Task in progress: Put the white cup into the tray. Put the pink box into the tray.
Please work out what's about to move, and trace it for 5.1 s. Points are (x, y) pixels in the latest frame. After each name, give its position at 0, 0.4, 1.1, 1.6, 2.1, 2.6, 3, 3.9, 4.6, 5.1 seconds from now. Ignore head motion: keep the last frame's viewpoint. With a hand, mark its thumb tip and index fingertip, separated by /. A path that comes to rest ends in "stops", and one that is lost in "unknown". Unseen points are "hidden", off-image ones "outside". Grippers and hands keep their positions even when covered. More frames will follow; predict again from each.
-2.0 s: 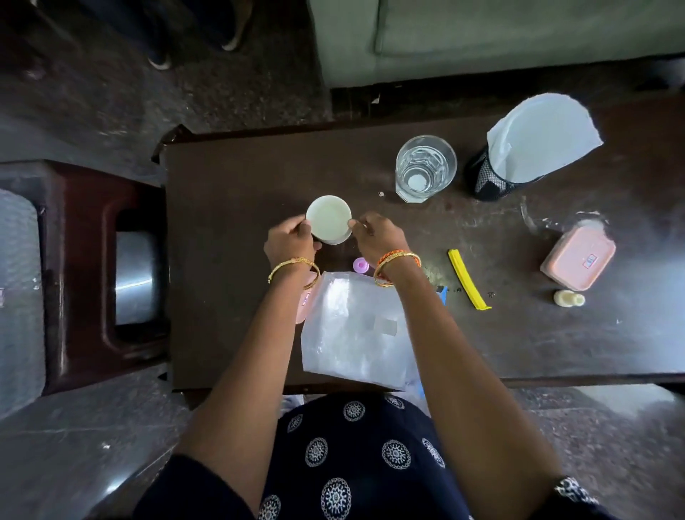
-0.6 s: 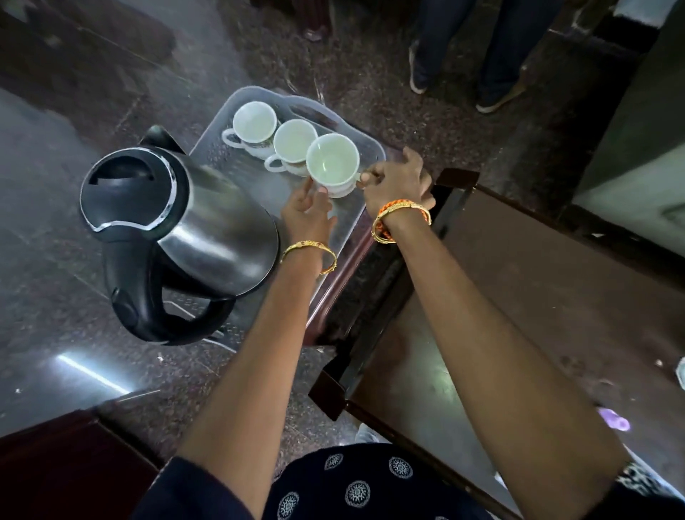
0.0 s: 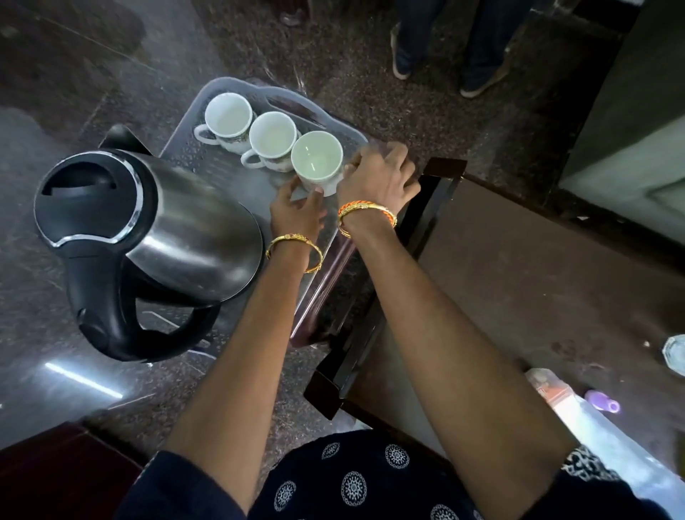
translucent zip bag: (615, 450) (615, 450) (608, 476) (587, 486) (658, 512) (615, 449) (531, 393) (283, 105) (243, 119) (245, 121)
left hand: (319, 191)/(303, 180) (348, 224)/(344, 225) (588, 449)/(566, 460) (660, 492)/outside outside (612, 418)/(612, 382) (529, 352)/(509, 342) (262, 116)/(238, 71) (257, 131)/(229, 131) (273, 144)/(227, 123)
right hand: (353, 169)/(356, 156) (432, 217)/(428, 224) (657, 500)/(672, 505) outside outside (681, 471)/outside (608, 390)/(598, 389) (326, 101)/(333, 103) unknown

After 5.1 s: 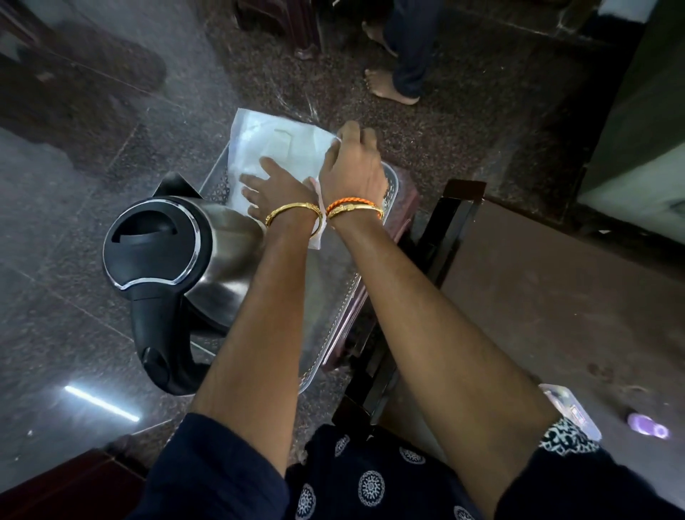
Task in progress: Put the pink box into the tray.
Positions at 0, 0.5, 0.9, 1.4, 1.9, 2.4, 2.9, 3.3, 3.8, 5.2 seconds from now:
translucent zip bag: (278, 159) (288, 162) (287, 175) stops
pink-lidded box: (572, 411) (572, 411) (572, 411) (572, 428) outside outside (549, 389) (360, 263) (345, 245) hidden
pink-lidded box: outside outside outside outside outside outside (632, 416) (468, 308) (414, 280) (338, 246)
left hand: (304, 179)/(261, 161) (304, 183)/(292, 150) (444, 260)/(439, 261) (551, 437)/(595, 409) outside outside (544, 366)/(552, 367) (344, 241)/(335, 227) (325, 229)/(327, 230) (316, 259)/(326, 266)
right hand: (337, 149)/(347, 130) (366, 145)/(370, 131) (505, 275)/(497, 273) (681, 494)/(666, 502) outside outside (612, 417)/(649, 402) (443, 315)/(490, 270) (392, 280)/(434, 247) (337, 226)/(366, 204)

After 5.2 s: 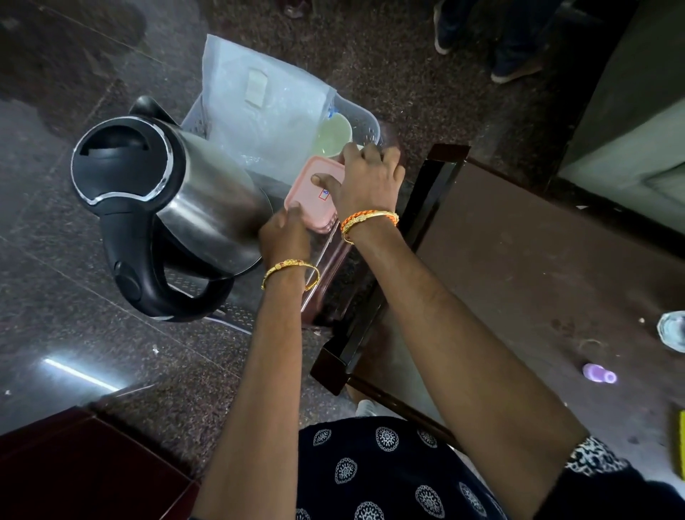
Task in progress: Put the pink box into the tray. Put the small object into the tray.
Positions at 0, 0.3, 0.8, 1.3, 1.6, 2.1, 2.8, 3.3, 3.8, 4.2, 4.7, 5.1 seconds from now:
small purple bottle: (599, 374) (599, 374) (599, 374) (613, 384) (667, 436) (678, 438) (402, 272) (287, 267) (299, 266) stops
small cream bottle: outside outside outside outside outside outside (450, 244) (307, 246) stops
left hand: (295, 205)/(306, 214) (300, 209)/(288, 210) (530, 333)/(530, 324) (628, 400)/(638, 380) (683, 441)/(682, 438) outside (400, 281)/(395, 262) (288, 265)/(259, 237) (298, 266)/(268, 237) (285, 266)/(278, 241) (420, 319)/(419, 309) (543, 402)/(539, 401)
right hand: (316, 171)/(347, 152) (361, 168)/(367, 173) (551, 340)/(541, 357) outside outside outside (464, 256)/(457, 235) (310, 247)/(312, 237) (305, 235)/(305, 220) (305, 230)/(295, 220) (469, 317)/(466, 318) (654, 444)/(651, 440)

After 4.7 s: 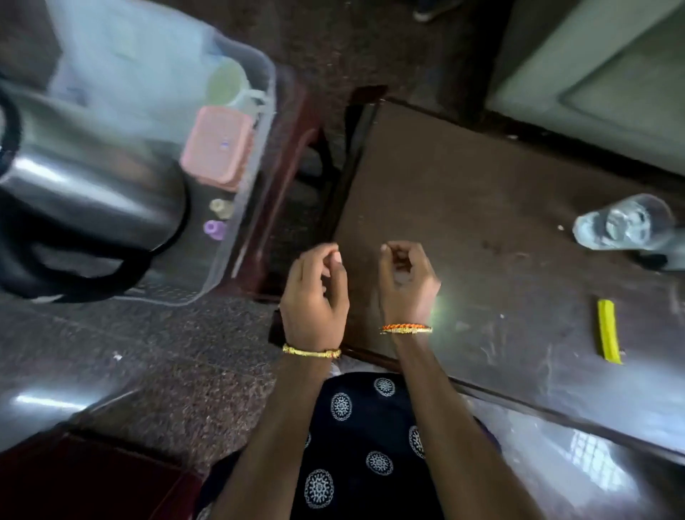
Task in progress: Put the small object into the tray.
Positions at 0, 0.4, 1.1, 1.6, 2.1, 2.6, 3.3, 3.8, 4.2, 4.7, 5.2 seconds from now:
yellow sealing clip: (608, 331) (608, 331) (610, 321) (459, 275) (192, 217) (181, 234) (197, 210) (184, 221) (185, 215) stops
left hand: (333, 255)/(334, 247) (474, 315)/(472, 316) (547, 304)/(550, 304) (413, 269)/(419, 273) (158, 254)/(166, 247) (166, 258)/(147, 241) (180, 238)/(183, 241) (186, 237)/(193, 252) (211, 248)/(215, 264) (217, 243)/(216, 259) (233, 276)/(230, 265)
right hand: (389, 248)/(387, 250) (571, 330)/(570, 328) (617, 332)/(614, 326) (457, 281)/(466, 277) (207, 236)/(199, 221) (172, 223)/(174, 220) (239, 196)/(229, 189) (223, 212)/(224, 204) (225, 209)/(226, 206) (229, 203)/(228, 197) (277, 229)/(269, 224)

